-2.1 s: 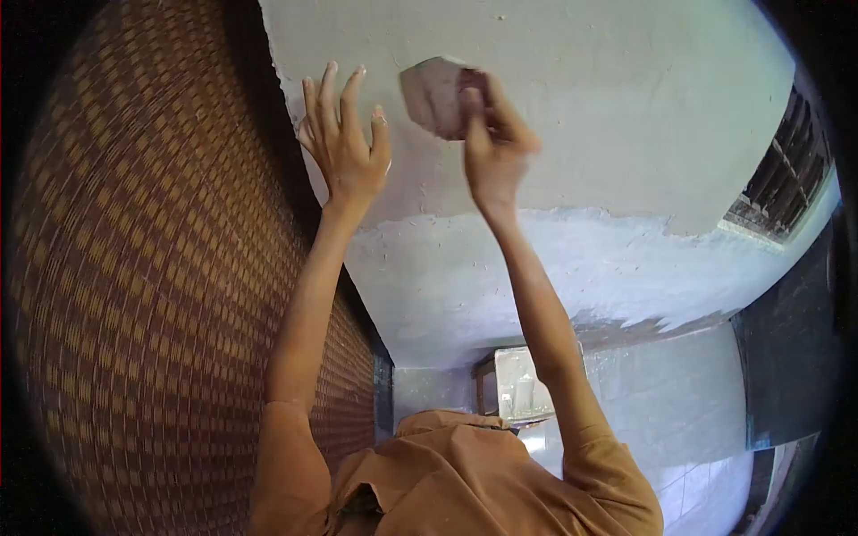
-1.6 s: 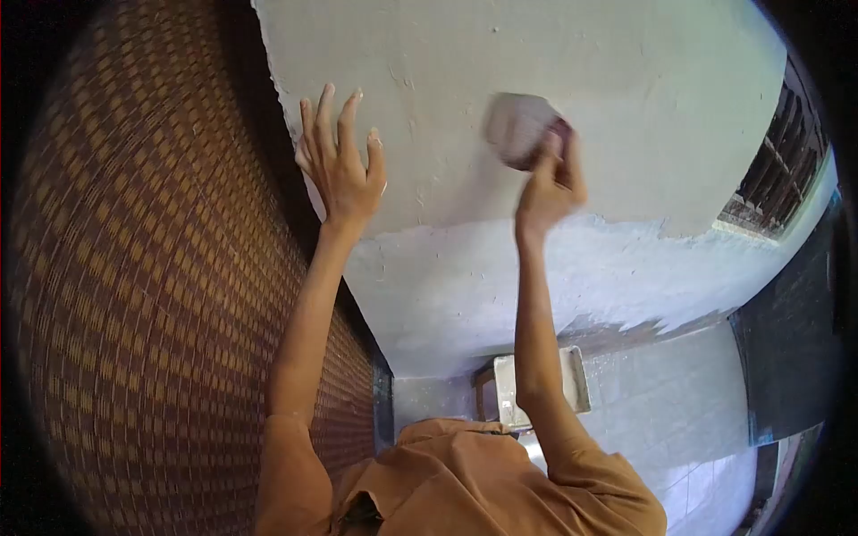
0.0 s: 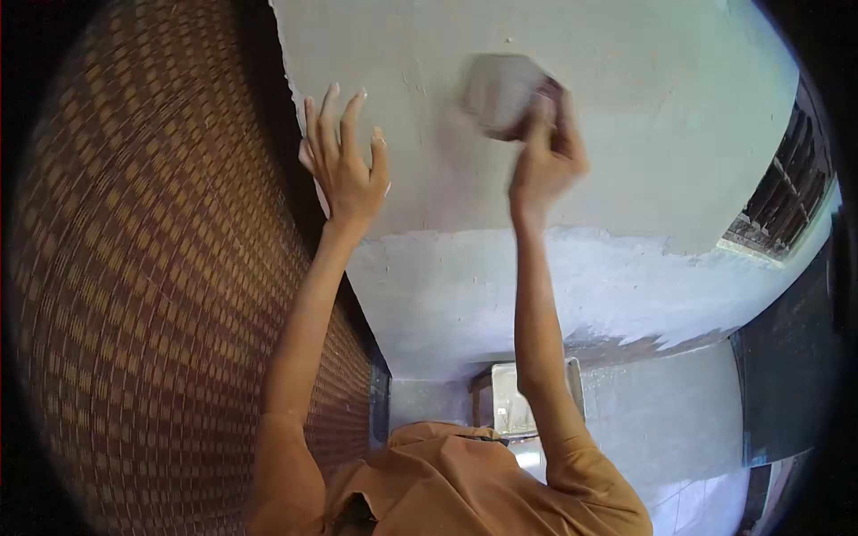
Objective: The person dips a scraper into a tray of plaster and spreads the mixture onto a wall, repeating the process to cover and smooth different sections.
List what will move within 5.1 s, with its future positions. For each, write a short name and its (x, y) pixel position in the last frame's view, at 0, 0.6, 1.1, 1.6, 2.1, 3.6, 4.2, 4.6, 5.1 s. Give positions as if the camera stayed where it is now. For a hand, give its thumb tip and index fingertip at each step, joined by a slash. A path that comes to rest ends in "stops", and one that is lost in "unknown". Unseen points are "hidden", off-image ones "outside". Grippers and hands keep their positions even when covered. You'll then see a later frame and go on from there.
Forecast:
plaster-coated red scraper: (511, 96) (543, 109) (458, 116) (489, 135) (543, 118) (487, 154) (475, 111) (583, 240) (577, 383)
left hand: (380, 128)/(365, 87) (375, 131)/(360, 92) (371, 138)/(357, 97) (395, 139)/(387, 98) (394, 139)/(386, 98) (389, 153)/(377, 115) (394, 155)/(382, 116) (441, 224)/(418, 186) (487, 413)/(473, 402)
right hand: (515, 94)/(524, 79) (564, 110)/(574, 93) (492, 118)/(501, 100) (500, 135)/(510, 122) (568, 124)/(583, 113) (519, 160)/(528, 144) (497, 116)/(508, 98) (613, 245)/(620, 228) (590, 380)/(589, 374)

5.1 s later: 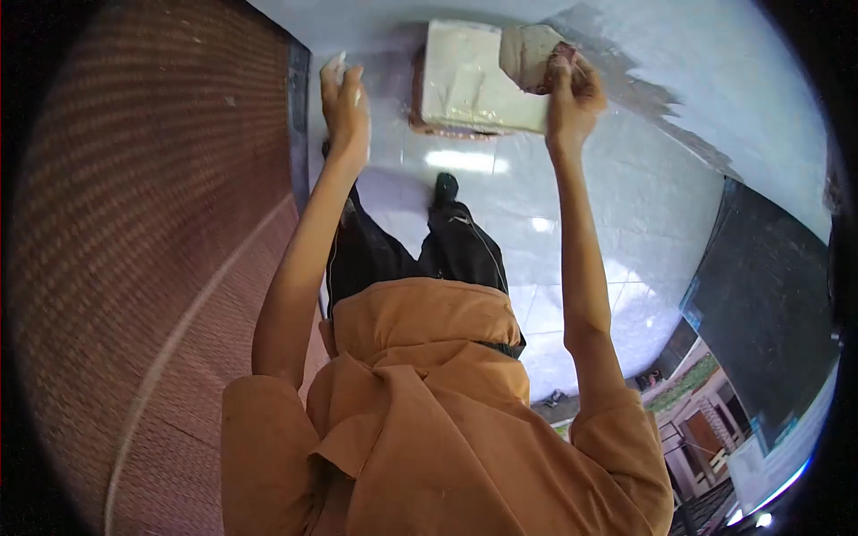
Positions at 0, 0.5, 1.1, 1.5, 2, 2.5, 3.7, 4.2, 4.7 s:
plaster-coated red scraper: (536, 58) (499, 109) (480, 115) (483, 119) (480, 119) (503, 98) hidden hidden hidden
left hand: (355, 68)/(344, 55) (420, 141)/(415, 145) (441, 129)/(434, 135) (448, 131)/(441, 135) (445, 132)/(439, 138) (431, 128)/(421, 130) unknown
right hand: (560, 61)/(562, 55) (506, 102)/(504, 94) (490, 113)/(484, 105) (494, 115)/(488, 107) (489, 118)/(481, 110) (520, 85)/(513, 80) unknown

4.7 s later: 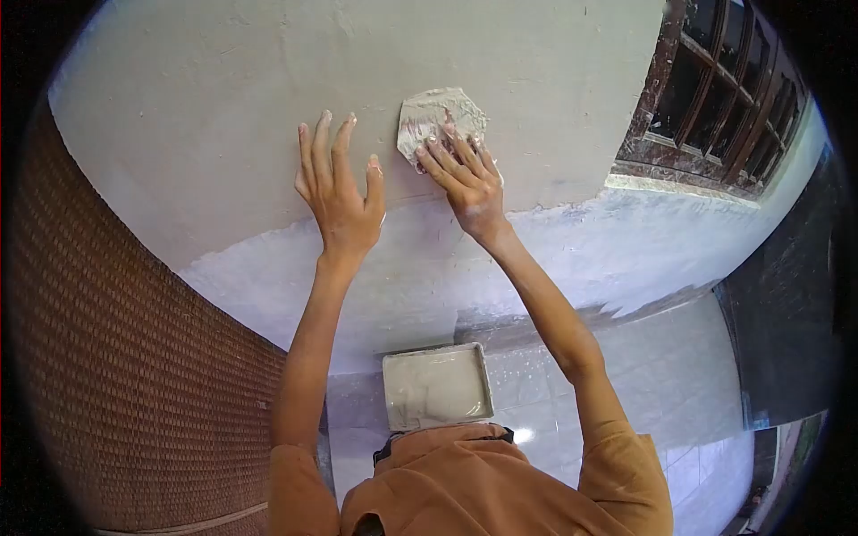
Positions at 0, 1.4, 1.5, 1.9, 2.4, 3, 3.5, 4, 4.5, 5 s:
plaster-coated red scraper: (442, 129) (479, 107) (430, 115) (426, 109) (513, 106) (411, 136) (460, 139) (523, 136) (563, 139) (522, 118)
left hand: (372, 163)/(350, 119) (350, 127)/(348, 82) (351, 125)/(348, 81) (346, 125)/(347, 80) (343, 123)/(340, 78) (348, 124)/(348, 80) unknown
right hand: (437, 174)/(419, 151) (511, 111)/(525, 92) (459, 115)/(472, 93) (456, 109)/(470, 89) (532, 114)/(543, 97) (447, 139)/(462, 118) (486, 144)/(497, 125) (545, 147)/(556, 134) (578, 149)/(587, 140) (546, 135)/(559, 119)

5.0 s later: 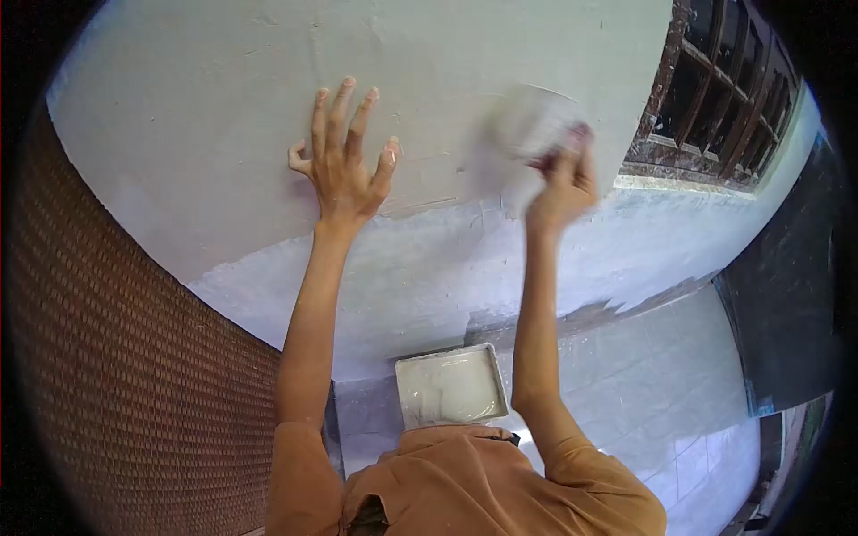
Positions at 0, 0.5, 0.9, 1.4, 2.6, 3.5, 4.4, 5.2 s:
plaster-coated red scraper: (542, 127) (508, 121) (532, 115) (527, 127) (493, 136) (448, 122) (565, 166) (450, 417)
right hand: (565, 144)/(575, 127) (536, 132)/(540, 115) (556, 126)/(567, 108) (559, 137)/(566, 120) (522, 140)/(535, 126) (482, 123)/(494, 103) (589, 177)/(597, 164) (458, 412)/(454, 406)

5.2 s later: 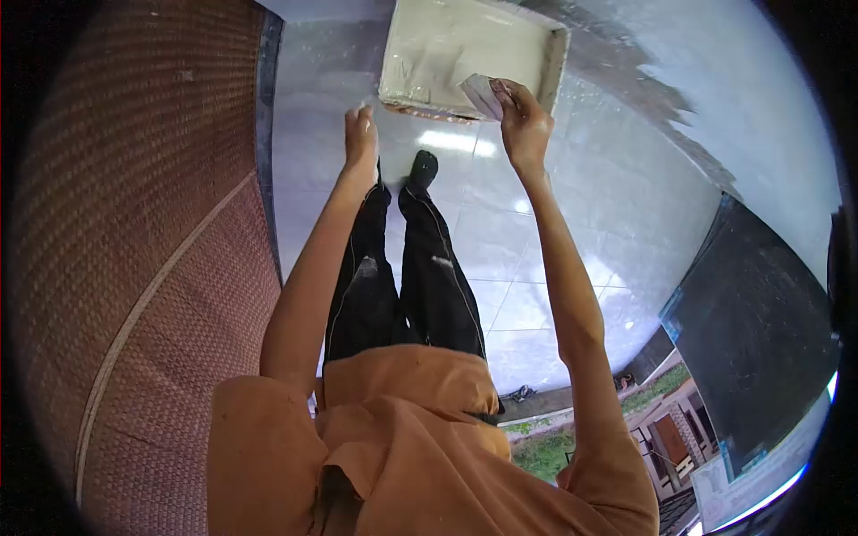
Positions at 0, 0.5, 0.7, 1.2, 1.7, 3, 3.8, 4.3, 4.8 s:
plaster-coated red scraper: (485, 96) (439, 92) (437, 96) (454, 85) (644, 4) hidden hidden hidden hidden
left hand: (369, 105)/(363, 103) (391, 107)/(403, 111) (391, 105)/(404, 110) (384, 104)/(398, 107) outside unknown
right hand: (505, 95)/(504, 81) (453, 90)/(443, 81) (450, 96)/(439, 87) (470, 72)/(464, 62) (678, 52)/(665, 18) unknown

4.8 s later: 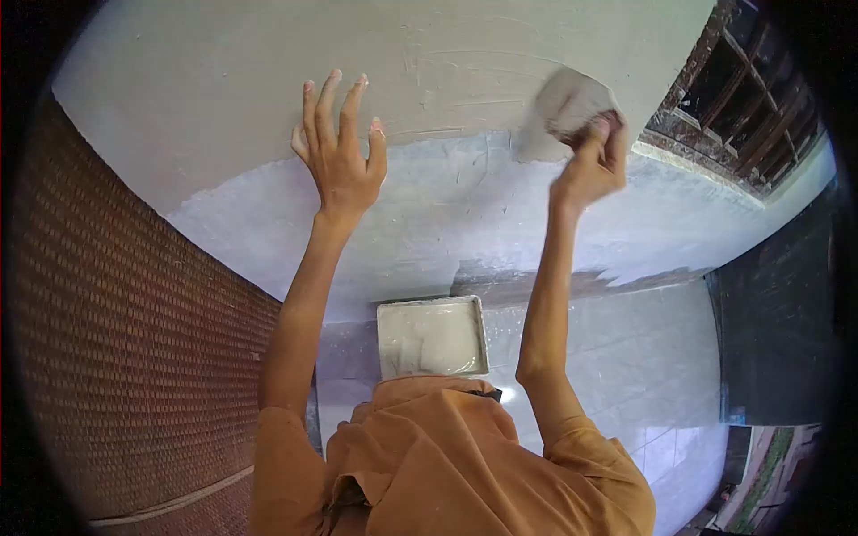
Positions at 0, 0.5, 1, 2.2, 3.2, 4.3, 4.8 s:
plaster-coated red scraper: (578, 109) (591, 128) (562, 124) (541, 90) (511, 104) (485, 126) (471, 100)
left hand: (374, 125)/(366, 81) (368, 126)/(353, 83) (380, 124)/(364, 82) (391, 117)/(378, 71) (384, 126)/(369, 81) (395, 140)/(379, 96) (396, 132)/(381, 89)
right hand: (601, 119)/(610, 103) (613, 141)/(623, 128) (584, 138)/(596, 124) (572, 102)/(582, 91) (540, 108)/(550, 95) (511, 128)/(521, 115) (503, 102)/(516, 84)

